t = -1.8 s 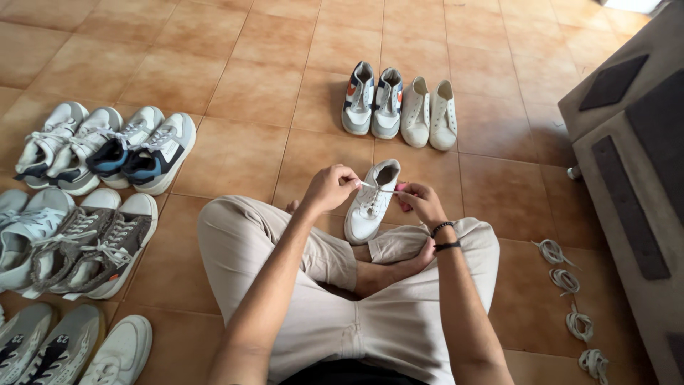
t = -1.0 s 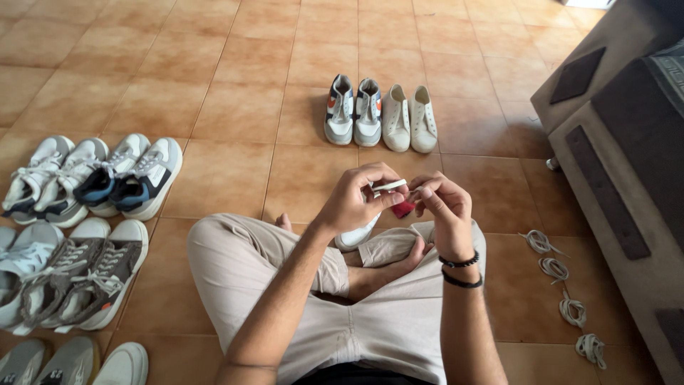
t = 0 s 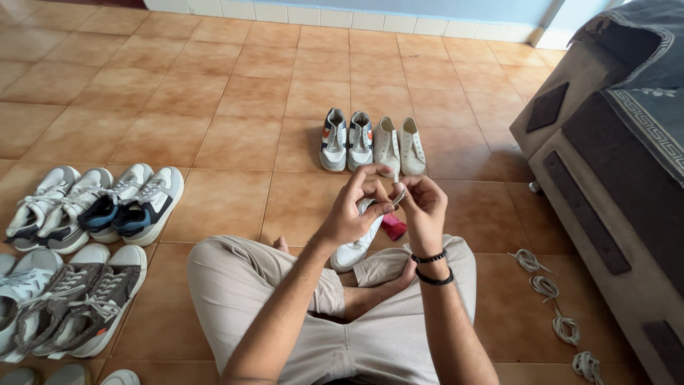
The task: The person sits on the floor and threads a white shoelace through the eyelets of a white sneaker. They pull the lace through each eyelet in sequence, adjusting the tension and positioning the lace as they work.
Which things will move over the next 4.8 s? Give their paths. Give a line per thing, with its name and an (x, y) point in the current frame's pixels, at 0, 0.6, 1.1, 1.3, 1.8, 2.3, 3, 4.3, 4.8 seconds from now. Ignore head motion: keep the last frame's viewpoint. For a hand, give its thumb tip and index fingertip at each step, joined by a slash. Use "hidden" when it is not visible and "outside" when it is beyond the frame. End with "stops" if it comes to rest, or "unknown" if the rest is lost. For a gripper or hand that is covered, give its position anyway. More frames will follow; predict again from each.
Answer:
white low-top sneaker: (358, 237) (358, 237) (358, 237) (358, 237) (358, 237) (357, 237) (350, 227) (337, 209) (337, 209)
white shoelace: (395, 199) (379, 187) (375, 202) (380, 198) (380, 194) (364, 220) (353, 231) (344, 219) (345, 219)
left hand: (395, 206)/(390, 172) (380, 185)/(375, 181) (378, 183)/(372, 184) (387, 191)/(379, 189) (387, 179)/(384, 180) (249, 175)/(244, 177) (343, 231)/(341, 219) (334, 214)/(335, 221) (341, 215)/(338, 215)
right hand: (398, 184)/(398, 186) (386, 188)/(388, 187) (384, 198)/(382, 179) (397, 196)/(393, 187) (400, 183)/(400, 183) (479, 224)/(480, 227) (364, 236)/(369, 214) (361, 226)/(366, 223) (347, 222)/(353, 221)

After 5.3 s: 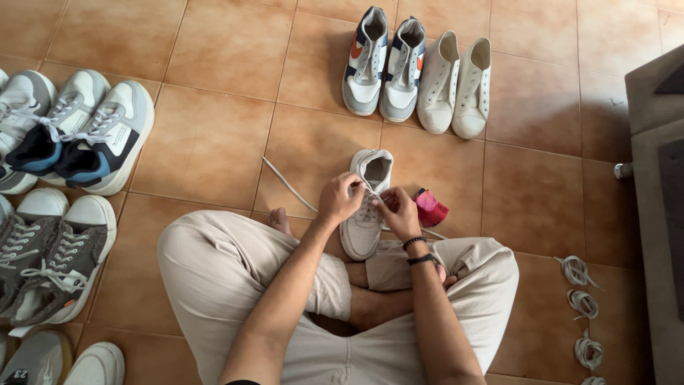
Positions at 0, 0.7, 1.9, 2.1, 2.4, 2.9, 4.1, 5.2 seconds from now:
left hand: (363, 184)/(360, 185) (362, 185)/(356, 187) (369, 196)/(369, 194) (370, 195)/(371, 195) (373, 192)/(371, 192) (378, 192)/(369, 195) (374, 196)/(372, 195) (373, 198)/(369, 195)
right hand: (374, 201)/(383, 199) (385, 197)/(391, 199) (386, 201)/(385, 200) (386, 194)/(384, 196) (383, 194)/(383, 196) (376, 198)/(378, 196) (381, 197)/(380, 194) (382, 196)/(391, 187)

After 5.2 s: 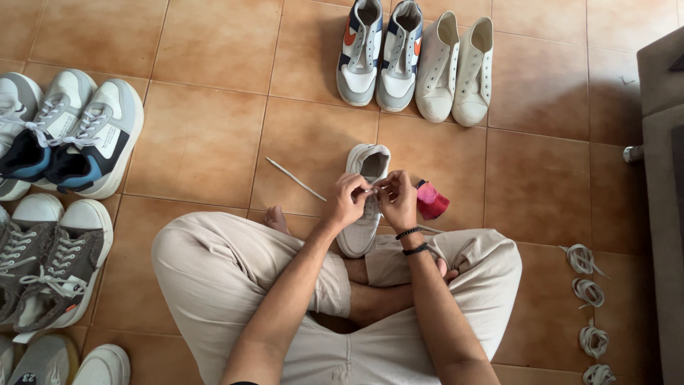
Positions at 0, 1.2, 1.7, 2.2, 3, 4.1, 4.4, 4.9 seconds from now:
white low-top sneaker: (362, 201) (362, 201) (362, 201) (362, 201) (366, 201) (347, 202) stops
white shoelace: (371, 191) (368, 190) (372, 192) (373, 193) (377, 197) (355, 198) stops
left hand: (369, 190)/(365, 187) (368, 182)/(363, 184) (371, 185)/(367, 181) (372, 187)/(365, 182) (374, 182)/(366, 180) (358, 178)/(349, 181) stops
right hand: (379, 187)/(388, 178) (369, 189)/(371, 181) (372, 191)/(372, 182) (373, 193)/(374, 187) (386, 200)/(393, 195) (357, 199)/(361, 200) (360, 187)/(356, 196) (358, 199)/(364, 204)

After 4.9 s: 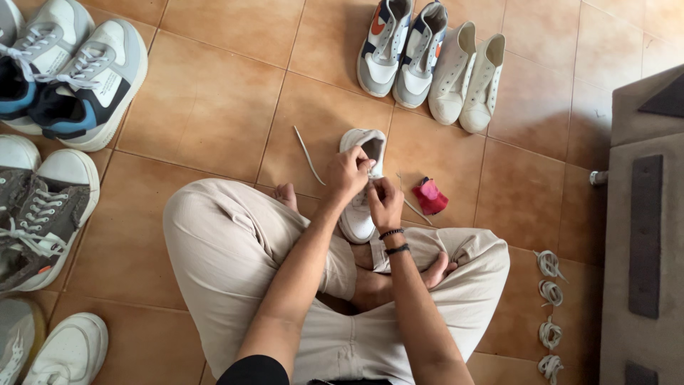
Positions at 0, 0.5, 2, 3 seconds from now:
white low-top sneaker: (360, 186) (358, 189) (352, 199) (347, 195)
white shoelace: (369, 181) (367, 180) (359, 195) (354, 189)
left hand: (373, 160)/(364, 161) (366, 157)/(358, 157) (343, 181)/(343, 176) (337, 188)/(334, 183)
right hand: (371, 184)/(375, 190) (366, 187)/(371, 187) (367, 203)/(371, 200) (367, 193)/(373, 192)

